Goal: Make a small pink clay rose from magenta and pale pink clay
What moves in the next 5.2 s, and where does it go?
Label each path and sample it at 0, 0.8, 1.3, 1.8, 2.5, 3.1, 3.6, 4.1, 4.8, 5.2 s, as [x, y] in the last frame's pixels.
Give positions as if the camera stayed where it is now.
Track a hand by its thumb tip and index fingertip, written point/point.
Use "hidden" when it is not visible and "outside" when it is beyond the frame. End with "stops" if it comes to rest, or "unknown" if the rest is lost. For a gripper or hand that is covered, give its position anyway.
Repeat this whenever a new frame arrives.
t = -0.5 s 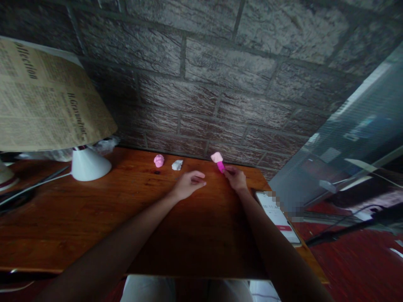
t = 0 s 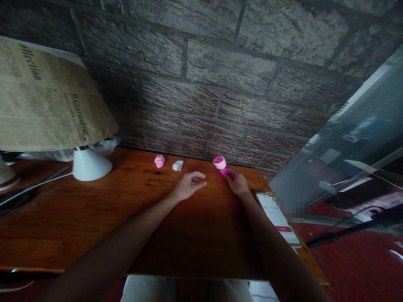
magenta and pale pink clay rose: [220, 164] [214, 175] [215, 179] [210, 179] [211, 180] [213, 180] [214, 180] [213, 179] stops
left hand: [207, 184]/[205, 180] [207, 186]/[208, 173] [208, 180]/[208, 171] [210, 178]/[211, 171] [212, 180]/[213, 172] [213, 182]/[215, 172] [212, 183]/[214, 172] [213, 188]/[215, 172] stops
right hand: [224, 174]/[223, 172] [224, 177]/[220, 172] [219, 179]/[217, 174] [211, 182]/[209, 176] [208, 183]/[207, 176] stops

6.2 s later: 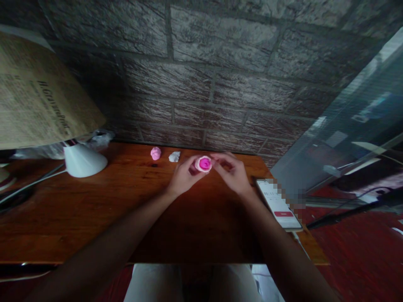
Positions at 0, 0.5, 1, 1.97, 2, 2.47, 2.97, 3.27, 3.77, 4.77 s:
magenta and pale pink clay rose: [203, 164] [202, 165] [202, 163] [211, 155] [213, 154] [220, 147] [221, 147] [220, 147] [211, 147] [197, 149]
left hand: [207, 172]/[204, 159] [208, 173]/[205, 161] [208, 171]/[203, 161] [208, 169]/[201, 159] [207, 169]/[200, 158] [205, 167]/[202, 160] [204, 167]/[201, 160] [204, 167]/[201, 161] [199, 160]/[198, 158] [197, 160]/[197, 155]
right hand: [213, 162]/[210, 157] [207, 168]/[204, 164] [207, 163]/[208, 156] [207, 166]/[207, 161] [209, 164]/[209, 159] [213, 154]/[216, 151] [213, 156]/[215, 154] [213, 157]/[215, 157] [204, 160]/[203, 157] [192, 164]/[191, 159]

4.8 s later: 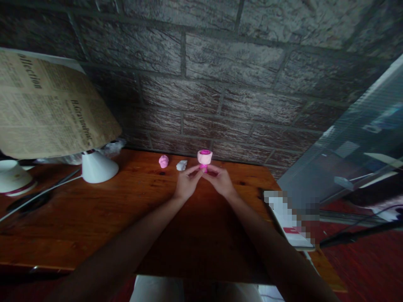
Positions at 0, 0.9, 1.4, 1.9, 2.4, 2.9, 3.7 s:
right hand: [200, 174]/[199, 169] [198, 175]/[203, 163] [199, 182]/[200, 162] [200, 182]/[199, 165] [201, 180]/[200, 169] [203, 174]/[205, 169] [201, 172]/[202, 167]

